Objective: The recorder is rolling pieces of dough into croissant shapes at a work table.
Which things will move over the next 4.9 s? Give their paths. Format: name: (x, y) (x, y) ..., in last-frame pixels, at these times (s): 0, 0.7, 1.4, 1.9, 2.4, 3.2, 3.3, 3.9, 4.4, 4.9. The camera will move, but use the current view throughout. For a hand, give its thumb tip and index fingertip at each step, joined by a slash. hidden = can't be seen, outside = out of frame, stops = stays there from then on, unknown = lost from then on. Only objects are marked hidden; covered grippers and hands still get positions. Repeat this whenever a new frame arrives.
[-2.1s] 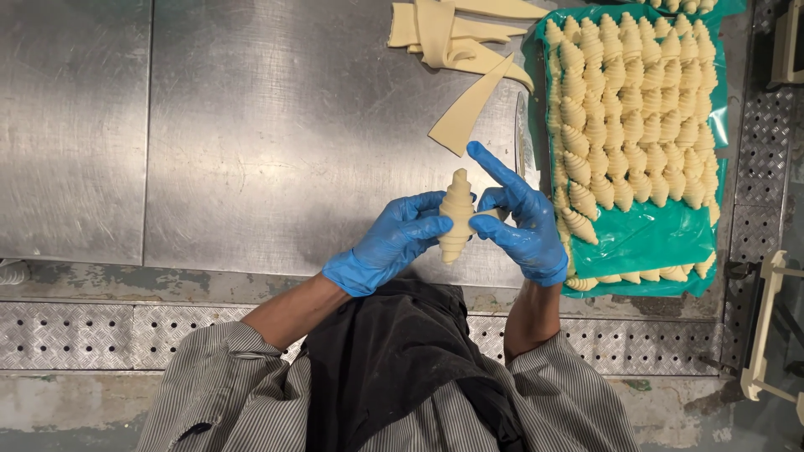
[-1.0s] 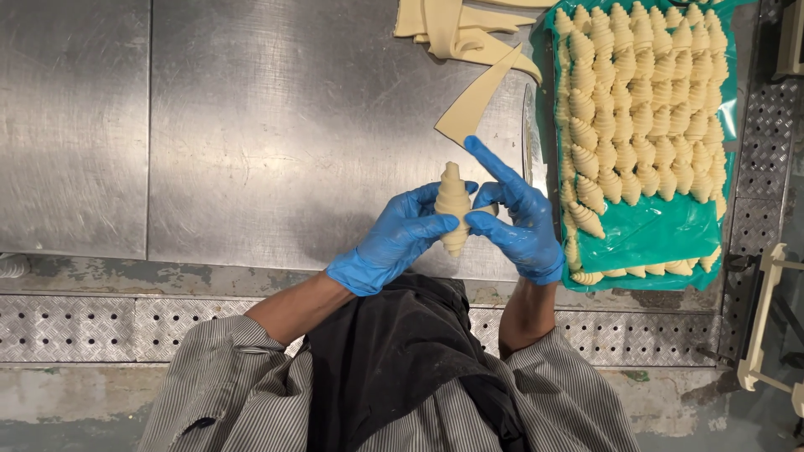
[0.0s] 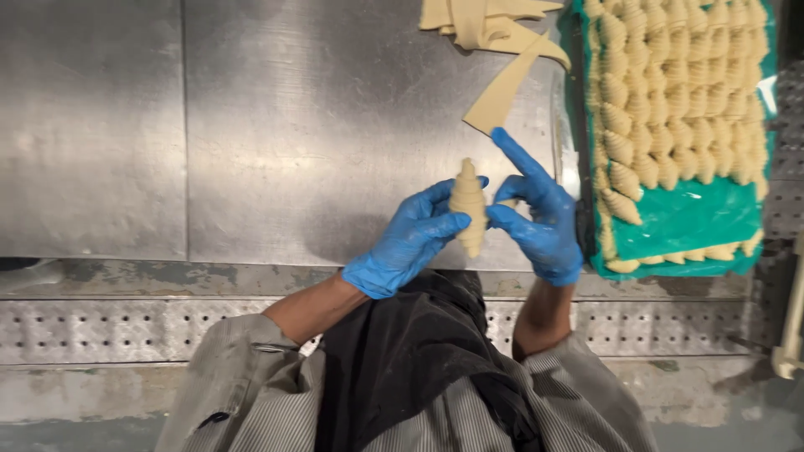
rolled dough croissant: (469, 208) (576, 197) (606, 183) (642, 184) (622, 189) (605, 191) (605, 192) (607, 187) (621, 172) (621, 172)
croissant dough piece: (500, 90) (500, 90) (500, 90) (500, 90) (500, 90) (500, 90) (500, 90) (500, 90) (500, 90) (460, 83)
left hand: (465, 220)/(477, 183) (546, 215)/(558, 180) (569, 206)/(570, 174) (595, 196)/(601, 171) (585, 187)/(574, 159) (555, 209)/(533, 183) (558, 211)/(540, 182) (566, 211)/(547, 178) (566, 211)/(543, 173) (438, 118)/(413, 91)
right hand: (486, 218)/(503, 140) (579, 207)/(605, 142) (612, 190)/(632, 137) (644, 188)/(657, 142) (615, 194)/(603, 183) (582, 206)/(597, 184) (582, 206)/(599, 184) (584, 198)/(603, 182) (646, 198)/(654, 184) (596, 215)/(638, 207)

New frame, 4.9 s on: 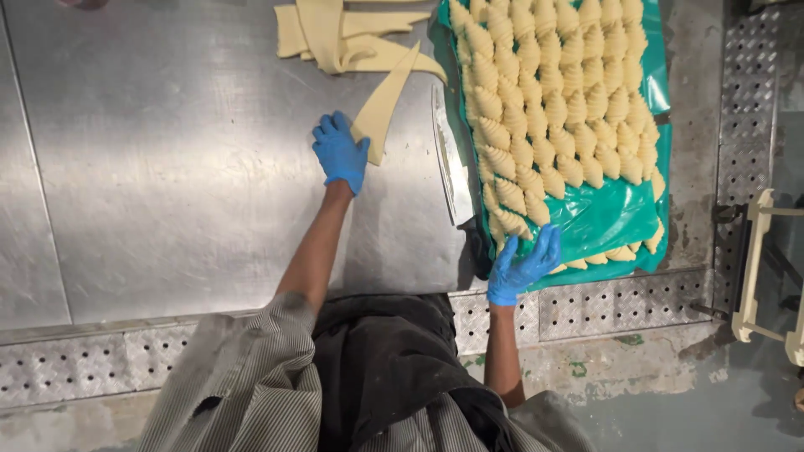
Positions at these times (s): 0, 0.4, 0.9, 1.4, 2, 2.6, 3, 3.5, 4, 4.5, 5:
croissant dough piece: (382, 108) (372, 106) (320, 207) (330, 201) (333, 198) (321, 160) (319, 152) (331, 172) (331, 172) (326, 169) (323, 167)
left hand: (367, 140)/(338, 115) (368, 132)/(365, 123) (328, 241)/(323, 225) (344, 274)/(333, 273) (377, 275)/(358, 235) (381, 267)/(358, 232) (381, 265)/(359, 230) (366, 258)/(340, 225) (358, 258)/(326, 223) (355, 275)/(333, 235) (355, 269)/(336, 226)
right hand: (514, 235)/(548, 227) (410, 204)/(401, 193) (324, 172)/(315, 173) (331, 172)/(326, 170) (325, 140)/(319, 144) (294, 63)/(288, 74) (285, 31)/(279, 44) (317, 55)/(318, 32) (359, 254)/(367, 220) (357, 267)/(353, 233) (345, 259)/(342, 225)

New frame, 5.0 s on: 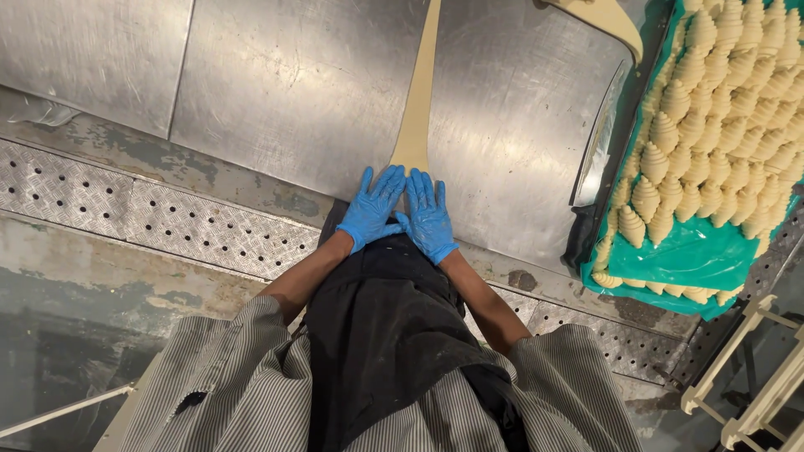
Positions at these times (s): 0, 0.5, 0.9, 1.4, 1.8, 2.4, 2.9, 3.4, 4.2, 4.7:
croissant dough piece: (418, 107) (417, 103) (412, 103) (409, 98) (407, 97) (405, 112) (401, 118) (400, 121) (400, 128) (399, 133)
left hand: (404, 229)/(403, 176) (404, 228)/(406, 171) (407, 235)/(403, 169) (408, 238)/(401, 171) (408, 227)/(399, 166) (397, 177)/(393, 160) (395, 179)/(391, 155) (393, 182)/(394, 169) (396, 176)/(397, 164) (395, 177)/(399, 162)
right hand: (398, 214)/(410, 178) (395, 205)/(410, 167) (396, 203)/(407, 166) (397, 203)/(406, 164) (403, 191)/(407, 162) (403, 183)/(400, 169) (399, 183)/(395, 170) (401, 185)/(399, 170) (400, 178)/(399, 161) (401, 176)/(398, 157)

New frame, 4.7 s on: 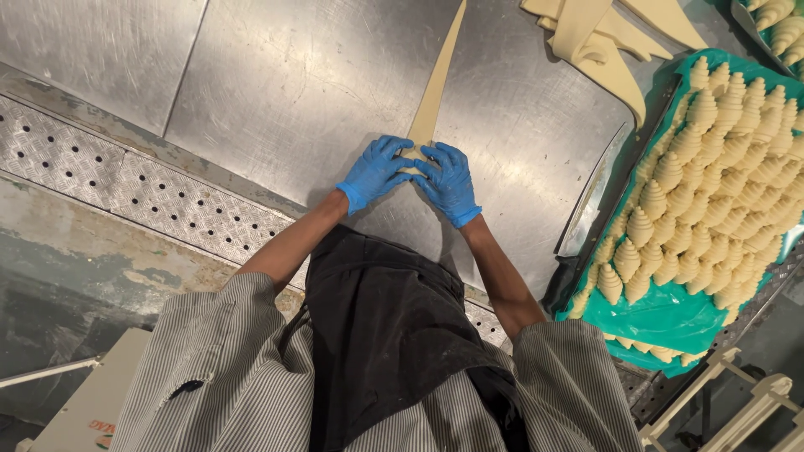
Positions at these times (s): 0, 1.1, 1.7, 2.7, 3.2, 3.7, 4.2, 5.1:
croissant dough piece: (420, 138) (463, 197) (474, 221) (483, 238) (485, 235) (482, 240) (486, 242) (491, 240)
left hand: (408, 181)/(414, 167) (447, 187)/(462, 172) (459, 228)/(475, 196) (475, 249)/(490, 221) (472, 242)/(487, 215) (474, 250)/(490, 221) (475, 250)/(499, 220) (480, 250)/(499, 217)
right hand: (414, 181)/(415, 162) (463, 200)/(477, 133) (473, 240)/(488, 162) (495, 269)/(508, 189) (493, 256)/(514, 179) (494, 261)/(518, 186) (501, 259)/(530, 187) (498, 261)/(530, 187)

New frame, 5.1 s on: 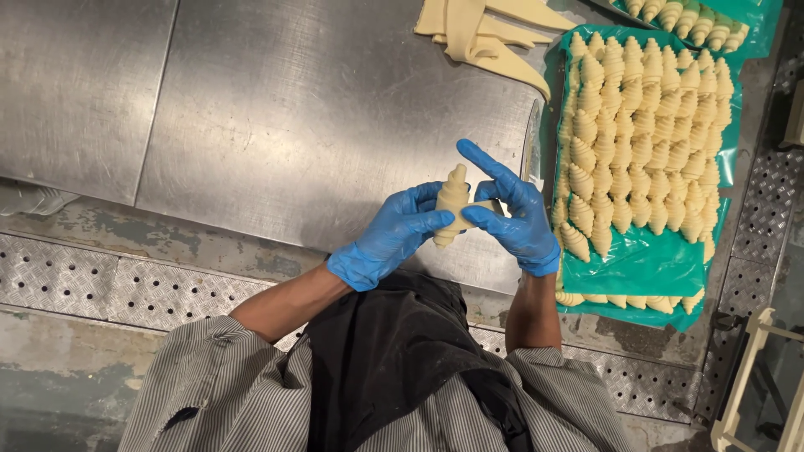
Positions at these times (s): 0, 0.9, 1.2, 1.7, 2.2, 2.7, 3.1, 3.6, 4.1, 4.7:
croissant dough piece: (452, 205) (451, 206) (452, 206) (452, 202) (448, 196) (464, 191) (485, 194) (516, 210) (524, 209) (531, 214)
left hand: (445, 216)/(456, 190) (453, 216)/(466, 188) (452, 217)/(467, 186) (448, 211)/(458, 184) (453, 215)/(465, 185) (451, 215)/(467, 188) (462, 230)/(473, 196) (470, 237)/(478, 208) (480, 240)/(487, 201) (491, 245)/(496, 202)
right hand: (460, 215)/(465, 148) (461, 209)/(468, 146) (467, 212)/(476, 147) (468, 205)/(481, 146) (466, 204)/(478, 145) (475, 204)/(493, 148) (476, 216)/(496, 163) (492, 227)/(516, 178) (489, 229)/(514, 177) (506, 220)/(535, 178)

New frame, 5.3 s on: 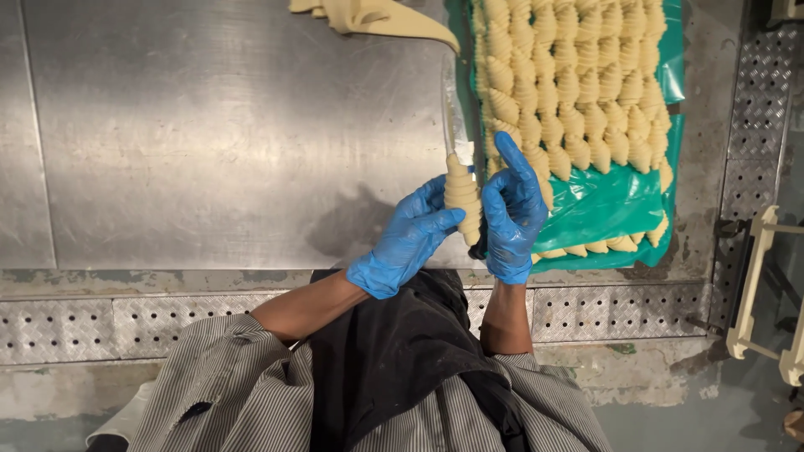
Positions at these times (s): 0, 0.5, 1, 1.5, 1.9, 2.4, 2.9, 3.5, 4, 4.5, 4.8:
croissant dough piece: (462, 198) (552, 171) (599, 180) (568, 176) (567, 174) (585, 189) stops
flat dough triangle: (342, 15) (342, 15) (342, 15) (342, 15) (342, 15) (342, 15) (342, 15) outside (369, 103) (342, 158) (272, 158)
flat dough triangle: hidden hidden hidden hidden hidden hidden hidden hidden hidden (378, 142) (419, 108)
left hand: (456, 215)/(464, 178) (518, 176)/(527, 147) (511, 187)/(518, 154) (487, 216)/(496, 194) (493, 201)/(511, 192) (495, 206)/(524, 180) outside outside (392, 146)/(380, 88) (348, 147)/(352, 120) (256, 154)/(260, 122)
right hand: (483, 187)/(509, 145) (544, 182)/(523, 180) (572, 189)/(582, 178) (537, 185)/(559, 171) (537, 186)/(559, 169) (573, 188)/(592, 170) (543, 219)/(569, 213) (476, 204)/(491, 191) (388, 128)/(393, 108) (391, 144)/(379, 144) (464, 100)/(441, 90)

